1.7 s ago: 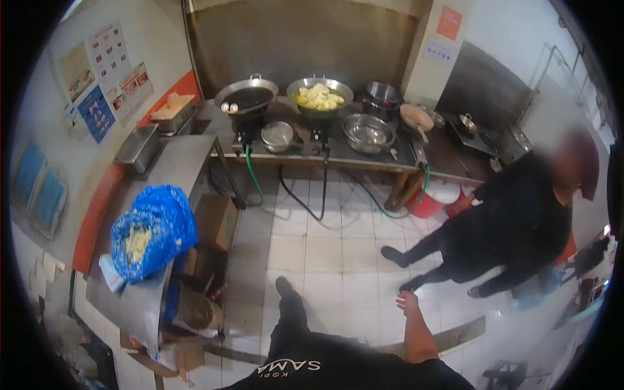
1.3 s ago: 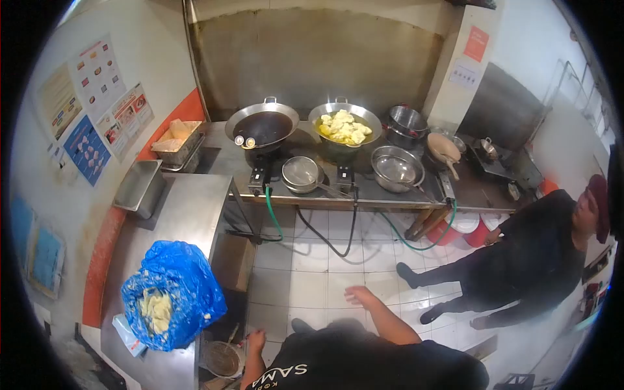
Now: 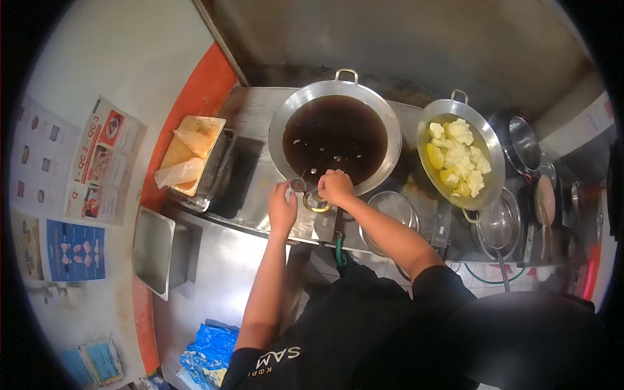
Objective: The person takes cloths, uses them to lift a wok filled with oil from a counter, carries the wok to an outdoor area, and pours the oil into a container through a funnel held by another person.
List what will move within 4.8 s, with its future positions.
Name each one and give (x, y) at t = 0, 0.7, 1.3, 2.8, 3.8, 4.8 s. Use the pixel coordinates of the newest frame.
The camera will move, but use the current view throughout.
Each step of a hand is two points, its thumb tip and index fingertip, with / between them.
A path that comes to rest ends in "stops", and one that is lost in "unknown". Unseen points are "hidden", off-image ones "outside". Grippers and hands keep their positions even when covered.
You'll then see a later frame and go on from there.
dial probe thermometer: (297, 183) (302, 179) (308, 184) (382, 233) (378, 243) hidden
dial probe thermometer: (317, 192) (372, 191) (385, 202) (400, 236) (392, 244) hidden
left hand: (292, 193)/(291, 182) (298, 182)/(299, 180) (297, 193)/(300, 189) (384, 249)/(386, 245) (301, 276)/(305, 273) (311, 205)/(316, 208)
right hand: (324, 191)/(323, 190) (378, 201)/(379, 197) (391, 211)/(391, 207) (404, 250)/(405, 245) (419, 248)/(420, 243) (350, 69)/(353, 63)

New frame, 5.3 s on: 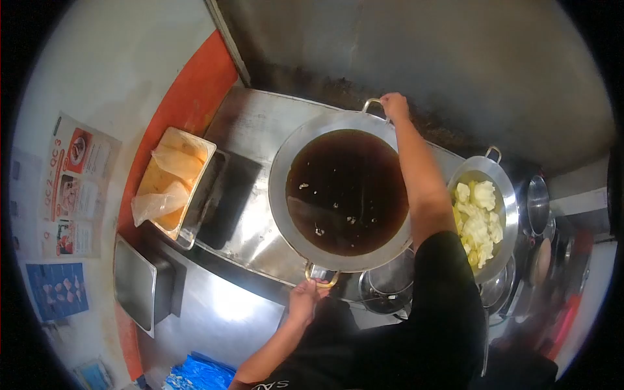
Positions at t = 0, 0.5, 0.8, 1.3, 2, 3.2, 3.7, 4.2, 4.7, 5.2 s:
left hand: (313, 280)/(321, 281) (301, 277)/(308, 279) (300, 278)/(308, 280) (302, 277)/(309, 279) (304, 278)/(310, 278) (304, 366)/(306, 362) (334, 388)/(332, 385) outside outside outside
right hand: (383, 100)/(382, 100) (387, 107)/(388, 106) (385, 108)/(384, 108) (386, 105)/(387, 106) (404, 97)/(406, 88) outside outside outside outside outside

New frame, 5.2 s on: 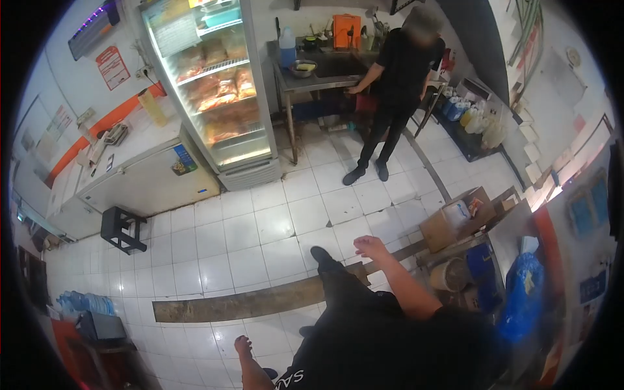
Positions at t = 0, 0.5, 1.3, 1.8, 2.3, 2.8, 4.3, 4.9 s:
small dark gray cloth: hidden hidden (335, 134) (310, 149) (278, 201) (288, 197) (283, 213) (286, 186)
left hand: (245, 337)/(246, 335) (282, 260)/(283, 262) (321, 129)/(318, 124) (302, 153)/(302, 157) (272, 199)/(274, 203) (281, 202)/(283, 206) (276, 214)/(277, 220) (286, 181)/(285, 184)
right hand: (357, 243)/(355, 242) (348, 125)/(351, 125) (332, 136)/(334, 136) (337, 131)/(339, 131) (353, 99)/(364, 98) (340, 102)/(346, 106) (352, 102)/(353, 103) (373, 103)/(374, 105)

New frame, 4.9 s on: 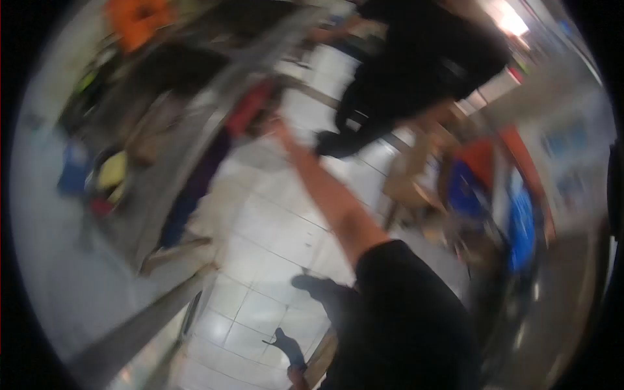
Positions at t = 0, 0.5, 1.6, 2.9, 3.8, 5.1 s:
small dark gray cloth: (289, 349) (292, 344) outside (444, 371) (498, 370) (512, 340)
large dark green cloth: hidden hidden (322, 255) (363, 345) (478, 386) (506, 347)
left hand: (281, 346)/(280, 345) (285, 345)/(281, 343) outside (448, 369)/(447, 370) (501, 370)/(499, 371) (511, 345)/(511, 342)
right hand: (273, 123)/(274, 121) (394, 276)/(394, 277) (343, 283)/(334, 272) (364, 365)/(353, 366) outside (509, 350)/(513, 347)

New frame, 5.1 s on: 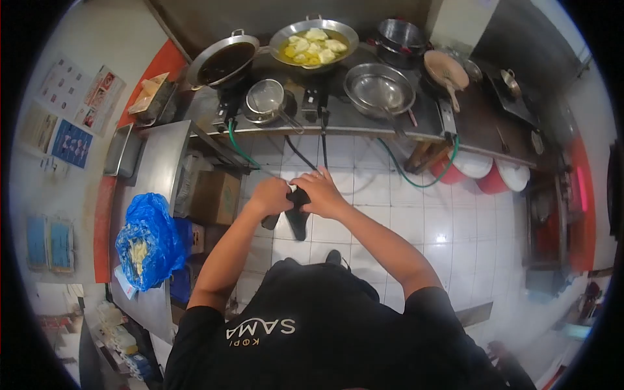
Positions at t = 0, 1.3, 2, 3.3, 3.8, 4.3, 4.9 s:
small dark gray cloth: (273, 214) (158, 122) (178, 95) (196, 87) stops
large dark green cloth: (298, 212) (216, 84) (234, 18) (241, 12) (243, 26) (238, 29) (243, 33)
left hand: (288, 203)/(284, 198) (151, 127)/(155, 119) (176, 97)/(177, 93) (193, 88)/(193, 92) (193, 87)/(197, 90) (193, 84)/(197, 85) (193, 89)/(195, 90)
right hand: (302, 211)/(294, 188) (222, 69)/(228, 62) (241, 5)/(247, 3) (246, 1)/outside (241, 22)/(241, 20) (233, 25)/(235, 28) (233, 31)/(239, 32)

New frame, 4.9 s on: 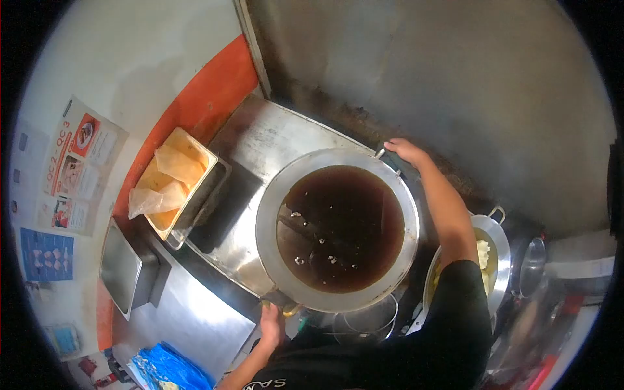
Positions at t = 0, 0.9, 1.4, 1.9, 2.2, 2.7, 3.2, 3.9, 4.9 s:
steel wok of dark oil: (337, 229) (309, 240) (238, 332) outside outside outside outside (117, 387) (69, 286)
small dark gray cloth: (277, 302) (224, 296) (163, 353) outside outside hidden hidden outside (62, 293)
large dark green cloth: (398, 164) (395, 180) (361, 272) outside outside outside outside (111, 371) (69, 271)
left hand: (272, 303)/(275, 297) (212, 289)/(222, 285) (150, 347)/(162, 344) outside unknown
right hand: (384, 145)/(388, 144) (386, 153)/(388, 162) (347, 242)/(349, 250) (213, 389)/(225, 386) outside outside outside (101, 364)/(106, 365) (64, 263)/(68, 265)

